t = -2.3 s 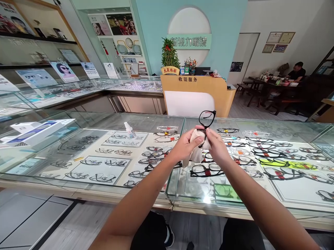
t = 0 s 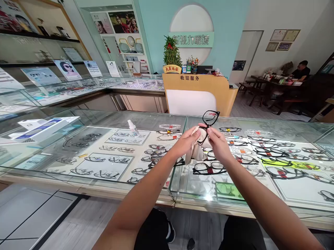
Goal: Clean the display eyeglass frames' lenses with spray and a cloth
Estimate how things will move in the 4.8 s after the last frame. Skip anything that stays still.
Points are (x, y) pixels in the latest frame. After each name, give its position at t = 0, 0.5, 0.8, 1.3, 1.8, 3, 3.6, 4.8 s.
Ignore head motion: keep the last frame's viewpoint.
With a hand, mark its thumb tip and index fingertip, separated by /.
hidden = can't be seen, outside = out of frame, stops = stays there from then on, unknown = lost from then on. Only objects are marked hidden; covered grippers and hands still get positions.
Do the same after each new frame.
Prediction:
black eyeglasses: (207, 127) (207, 127) (207, 127) (207, 127) (207, 129) (219, 119) (219, 114) (208, 74)
beige cleaning cloth: (196, 146) (196, 143) (197, 145) (198, 144) (198, 147) (227, 185) (204, 181) (204, 181)
left hand: (203, 129)/(207, 127) (208, 135)/(206, 129) (208, 134)/(206, 129) (207, 135)/(206, 131) (205, 129)/(205, 131) (228, 190)/(231, 187) (209, 136)/(208, 132) (201, 86)/(184, 67)
right hand: (207, 129)/(199, 130) (206, 129)/(207, 140) (206, 130)/(205, 139) (206, 130)/(206, 140) (205, 131)/(206, 143) (221, 120)/(214, 123) (222, 113)/(213, 120) (222, 88)/(234, 65)

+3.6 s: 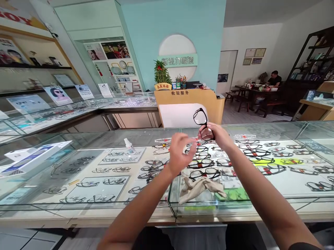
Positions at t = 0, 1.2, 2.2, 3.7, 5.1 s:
black eyeglasses: (204, 125) (189, 98) (192, 99) (189, 98) (186, 97)
left hand: (197, 144)/(197, 142) (186, 107)/(171, 94) (188, 107)/(173, 98) (180, 108)/(172, 97) (184, 107)/(167, 92)
right hand: (206, 124)/(200, 130) (200, 107)/(207, 90) (201, 107)/(204, 95) (203, 108)/(204, 90) (199, 110)/(203, 92)

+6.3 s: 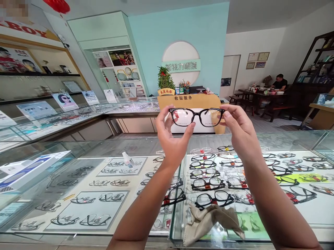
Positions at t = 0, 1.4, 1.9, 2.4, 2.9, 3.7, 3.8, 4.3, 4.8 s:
black eyeglasses: (197, 116) (198, 116) (198, 117) (198, 118) (200, 120) (202, 122) (201, 121) (204, 126) (205, 129)
left hand: (196, 125)/(171, 108) (196, 123)/(178, 108) (195, 124)/(179, 110) (195, 127)/(178, 108) (196, 126)/(182, 110) (198, 126)/(185, 110) (197, 126)/(183, 110) (202, 133)/(190, 110) (204, 135)/(192, 112)
right hand: (224, 113)/(219, 109) (222, 114)/(222, 113) (220, 115)/(222, 113) (221, 120)/(222, 116) (221, 121)/(221, 119) (225, 122)/(218, 120) (225, 124)/(217, 120) (209, 126)/(207, 130) (208, 128)/(206, 134)

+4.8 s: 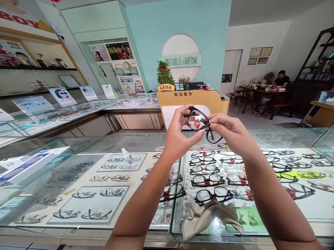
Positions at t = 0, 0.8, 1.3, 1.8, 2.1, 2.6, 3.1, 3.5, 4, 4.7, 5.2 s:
black eyeglasses: (206, 125) (205, 125) (208, 117) (197, 115) (191, 126) (153, 184) (162, 182) (163, 183) (168, 184) stops
clear eyeglasses with red tag: hidden hidden hidden hidden hidden hidden (172, 163) (172, 163) (171, 163) (189, 148) (207, 155)
left hand: (205, 132)/(193, 107) (206, 132)/(195, 107) (206, 127)/(206, 132) (201, 121)/(198, 122) (195, 123)/(192, 126) (169, 157)/(167, 158) (171, 169)/(170, 169) (171, 171)/(169, 170) (170, 160)/(169, 160) (184, 147)/(182, 149) (203, 157)/(199, 156)
right hand: (209, 124)/(207, 131) (209, 125)/(207, 131) (214, 120)/(211, 123) (202, 127)/(195, 122) (208, 131)/(205, 135) (218, 147)/(219, 153) (213, 152)/(216, 157) (212, 153)/(215, 159) (211, 154)/(215, 160) (211, 154)/(214, 160) (204, 160)/(206, 164)

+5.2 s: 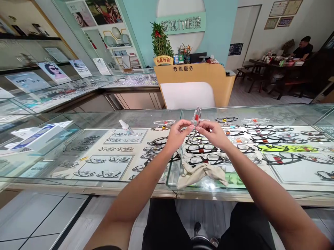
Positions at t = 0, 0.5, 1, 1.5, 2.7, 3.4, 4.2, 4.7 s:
clear eyeglasses with red tag: (196, 120) (194, 122) (192, 117) (190, 117) (177, 111) (190, 119) (211, 109) (210, 108)
small spray bottle: (126, 128) (126, 128) (126, 128) (126, 128) (126, 128) (126, 128) (125, 128) (153, 111)
left hand: (194, 126)/(191, 126) (194, 126)/(193, 126) (190, 123)/(190, 123) (190, 123)/(189, 124) (179, 116)/(180, 118) (195, 130)/(187, 127) (137, 121)/(125, 121) (159, 109)/(158, 110)
right hand: (195, 128)/(198, 133) (195, 128)/(196, 132) (208, 117)/(207, 120) (205, 123)/(203, 113) (197, 128)/(201, 125) (190, 137)/(188, 126) (205, 121)/(203, 113) (203, 122)/(202, 113)

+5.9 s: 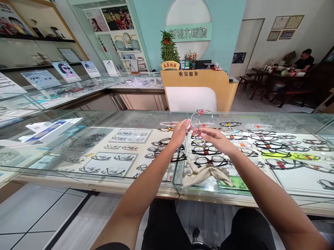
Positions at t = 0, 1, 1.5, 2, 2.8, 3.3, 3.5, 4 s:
beige cleaning cloth: (206, 174) (206, 174) (206, 174) (206, 174) (206, 174) (196, 184) (194, 185) (197, 197)
clear eyeglasses with red tag: (198, 122) (207, 117) (211, 116) (212, 117) stops
small spray bottle: (187, 128) (194, 132) (152, 123) (118, 144) (121, 149) stops
left hand: (190, 119)/(190, 130) (199, 128)/(194, 137) (158, 123)/(158, 125) (126, 144)/(122, 141) (187, 170)/(183, 171) (169, 177)/(168, 180) (174, 190)/(167, 181) (184, 206)/(185, 204)
right hand: (199, 135)/(192, 132) (207, 125)/(200, 120) (214, 120)/(206, 117) stops

